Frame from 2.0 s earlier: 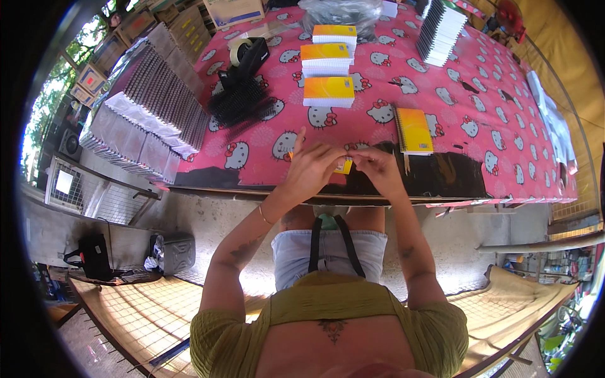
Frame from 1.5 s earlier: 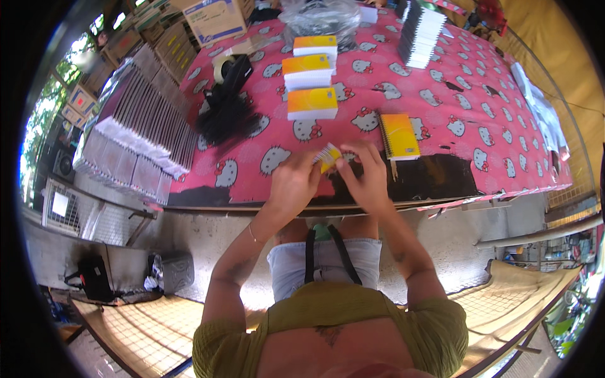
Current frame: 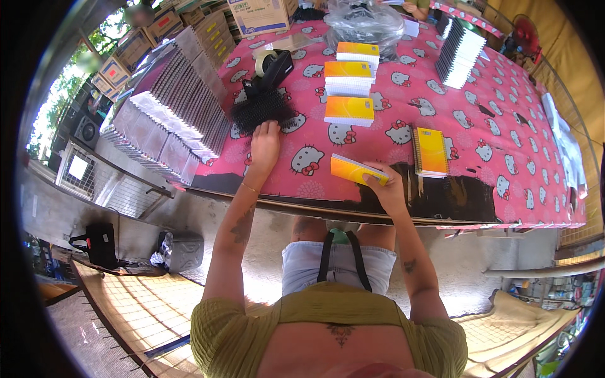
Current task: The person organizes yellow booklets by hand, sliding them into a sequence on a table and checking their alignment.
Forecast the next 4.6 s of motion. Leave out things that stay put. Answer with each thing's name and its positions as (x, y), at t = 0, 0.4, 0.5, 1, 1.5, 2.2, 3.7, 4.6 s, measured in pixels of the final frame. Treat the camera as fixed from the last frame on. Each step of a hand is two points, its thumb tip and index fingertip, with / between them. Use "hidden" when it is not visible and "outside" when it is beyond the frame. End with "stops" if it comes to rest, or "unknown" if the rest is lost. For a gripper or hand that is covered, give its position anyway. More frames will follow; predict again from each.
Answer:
yellow booklet: (359, 172) (359, 171) (359, 171) (359, 173) (354, 176) (350, 184) (354, 184) (348, 178)
black spiral coil: hidden (313, 155) (315, 155) (324, 156) (325, 162) (338, 170) (355, 177) (346, 173)
left hand: (277, 130)/(276, 122) (320, 163)/(325, 152) (324, 163)/(327, 153) (329, 160)/(332, 149) (333, 162)/(329, 159) (338, 174)/(326, 144) (348, 180)/(351, 172) (361, 205)/(351, 168)
right hand: (365, 175)/(364, 166) (365, 177)/(363, 167) (365, 177)/(363, 167) (365, 178)/(363, 169) (361, 180)/(358, 170) (355, 184)/(352, 174) stops

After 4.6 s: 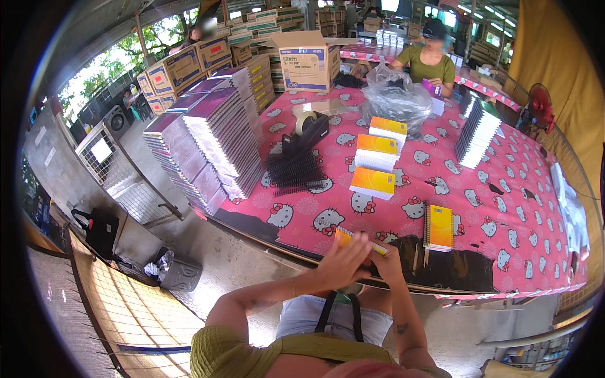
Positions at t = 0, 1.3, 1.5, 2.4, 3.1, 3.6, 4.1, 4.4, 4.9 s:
yellow booklet: (363, 243) (369, 246) (370, 249) (438, 223) stops
yellow booklet: (372, 181) (372, 181) (372, 181) (373, 178) (379, 241) (371, 237) stops
black spiral coil: (362, 238) (373, 243) (375, 243) (426, 223) stops
black spiral coil: hidden hidden hidden hidden hidden hidden (332, 219) (341, 224) (359, 221)
left hand: (370, 268)/(367, 234) (370, 248)/(374, 235) (369, 245)/(372, 239) (367, 191)/(373, 183) (360, 223)/(361, 204) (327, 202)/(331, 195) (338, 223)/(341, 215) (344, 230)/(348, 221) (358, 254)/(353, 223)
right hand: (366, 250)/(364, 243) (364, 249)/(367, 240) (383, 249)/(383, 238) (429, 243)/(437, 225) (385, 244)/(388, 237) (378, 243)/(376, 233) (377, 243)/(374, 234) (375, 246)/(372, 236) (373, 245)/(373, 234)

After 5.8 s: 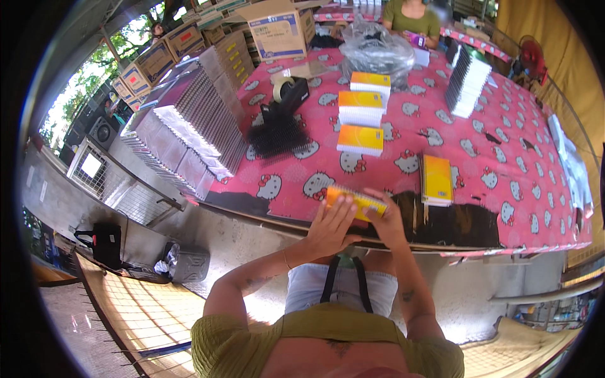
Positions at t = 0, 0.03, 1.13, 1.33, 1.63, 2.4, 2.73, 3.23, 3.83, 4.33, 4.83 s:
yellow booklet: (356, 204) (356, 206) (347, 202) (364, 206) (364, 208) (416, 176) (441, 180) stops
yellow booklet: (361, 138) (361, 138) (361, 138) (361, 138) (361, 138) (361, 138) (361, 138) (364, 136) (364, 136) (375, 166) (370, 192)
black spiral coil: (354, 194) (360, 196) (346, 196) (367, 201) (369, 202) (434, 173) (428, 178) stops
left hand: (360, 230)/(354, 197) (362, 220)/(353, 185) (368, 224)/(368, 196) (363, 203)/(367, 193) (364, 205)/(368, 196) (378, 155)/(385, 143) (354, 147)/(362, 141) (359, 150)/(362, 143) (359, 145)/(360, 142) (356, 158)/(365, 150) (362, 187)/(364, 172)
right hand: (362, 208)/(363, 193) (361, 210)/(362, 195) (357, 212)/(358, 200) (361, 212)/(364, 199) (379, 204)/(377, 199) (422, 183)/(434, 164) (445, 175)/(461, 162) (392, 186)/(401, 168) (377, 190)/(385, 174) (383, 175)/(401, 151) (378, 194)/(377, 187)

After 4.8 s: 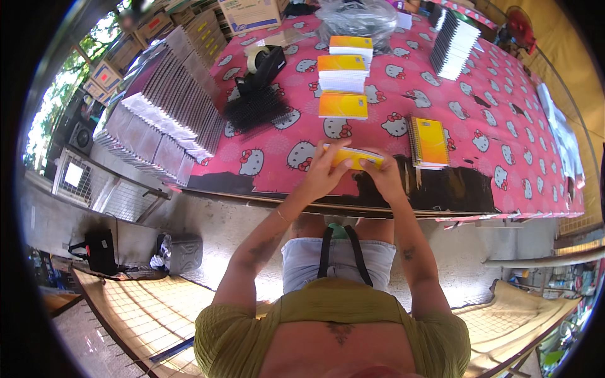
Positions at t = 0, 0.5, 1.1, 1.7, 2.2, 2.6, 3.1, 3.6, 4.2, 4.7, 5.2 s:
yellow booklet: (355, 159) (348, 163) (347, 164) (348, 166) (350, 166) (346, 170) (348, 178) (347, 177) (333, 174) (348, 179) (362, 166)
black spiral coil: hidden hidden (305, 153) (313, 152) (327, 149) (336, 153) (344, 163) (349, 172) (349, 173) (352, 172) (367, 159)
left hand: (346, 154)/(346, 138) (286, 130)/(292, 120) (311, 155)/(312, 147) (318, 159)/(320, 149) (330, 157)/(327, 134) (338, 174)/(324, 138) (343, 178)/(324, 140) (353, 184)/(335, 146) (358, 198)/(345, 160) (348, 174)/(350, 166) (354, 161)/(363, 150)
right hand: (363, 160)/(362, 152) (358, 167)/(353, 157) (358, 167)/(352, 158) (357, 168)/(352, 159) (356, 168)/(352, 159) (352, 170)/(349, 158) (348, 177)/(344, 164) (346, 178)/(342, 167) (344, 183)/(338, 166) (365, 176)/(363, 169) (374, 171)/(372, 154)

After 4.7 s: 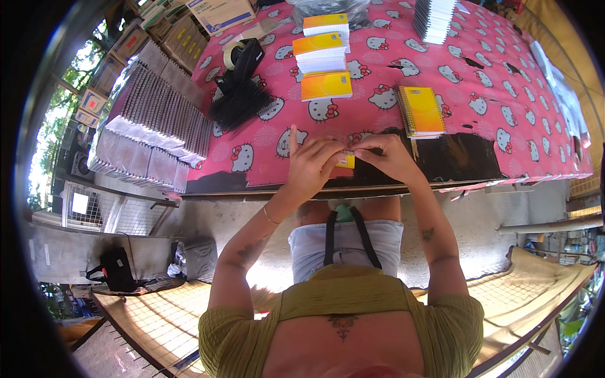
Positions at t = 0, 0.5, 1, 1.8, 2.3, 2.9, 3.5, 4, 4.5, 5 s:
yellow booklet: (340, 161) (352, 145) (420, 106) stops
yellow booklet: (326, 86) (326, 86) (329, 79) (344, 145) (344, 144) (346, 153) (344, 154) (346, 153) (341, 152) (332, 162)
black spiral coil: (344, 152) (356, 137) (406, 107) stops
black spiral coil: hidden hidden hidden hidden (296, 140) (306, 145) (320, 140) (334, 137) (338, 141) (336, 160)
left hand: (340, 156)/(341, 147) (343, 141)/(351, 128) (315, 100)/(322, 86) (260, 113)/(258, 105) (304, 143)/(304, 134) (312, 151)/(313, 139) (324, 147)/(319, 123) (340, 173)/(322, 138) (348, 177)/(330, 140) (352, 182)/(337, 147)
right hand: (358, 154)/(355, 148) (366, 149)/(361, 131) (402, 129)/(412, 102) (350, 149)/(347, 140) (350, 148)/(346, 138) (351, 154)/(346, 146) (351, 155)/(346, 144) (349, 156)/(344, 144) (344, 159)/(337, 147) (339, 165)/(333, 152)

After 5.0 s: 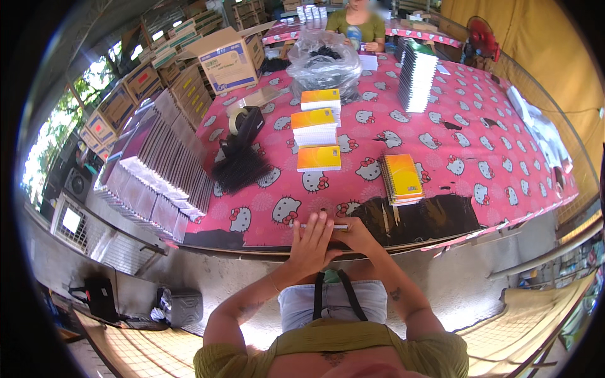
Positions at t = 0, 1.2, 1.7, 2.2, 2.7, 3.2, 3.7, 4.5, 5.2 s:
yellow booklet: (323, 228) (336, 228) (335, 220) (338, 219) (362, 197) (403, 177) stops
yellow booklet: (319, 157) (319, 157) (319, 157) (319, 157) (319, 157) (323, 157) (340, 214) (334, 213) (335, 217)
black spiral coil: (327, 226) (340, 227) (339, 213) (341, 213) (364, 197) (390, 181) stops
black spiral coil: hidden hidden hidden hidden hidden hidden hidden (286, 205) (301, 207)
left hand: (341, 246)/(328, 214) (334, 227)/(336, 215) (335, 216)/(335, 206) (338, 218)/(339, 210) (353, 202)/(354, 189) (319, 174)/(326, 162) (309, 198)/(301, 179) (288, 200)/(291, 186) (306, 210)/(306, 202)
right hand: (330, 230)/(324, 219) (337, 231)/(338, 221) (339, 222)/(343, 213) (353, 215)/(350, 207) (360, 204)/(369, 184) (398, 178)/(413, 151) (348, 216)/(348, 210) (341, 215)/(340, 207) (342, 218)/(341, 211)

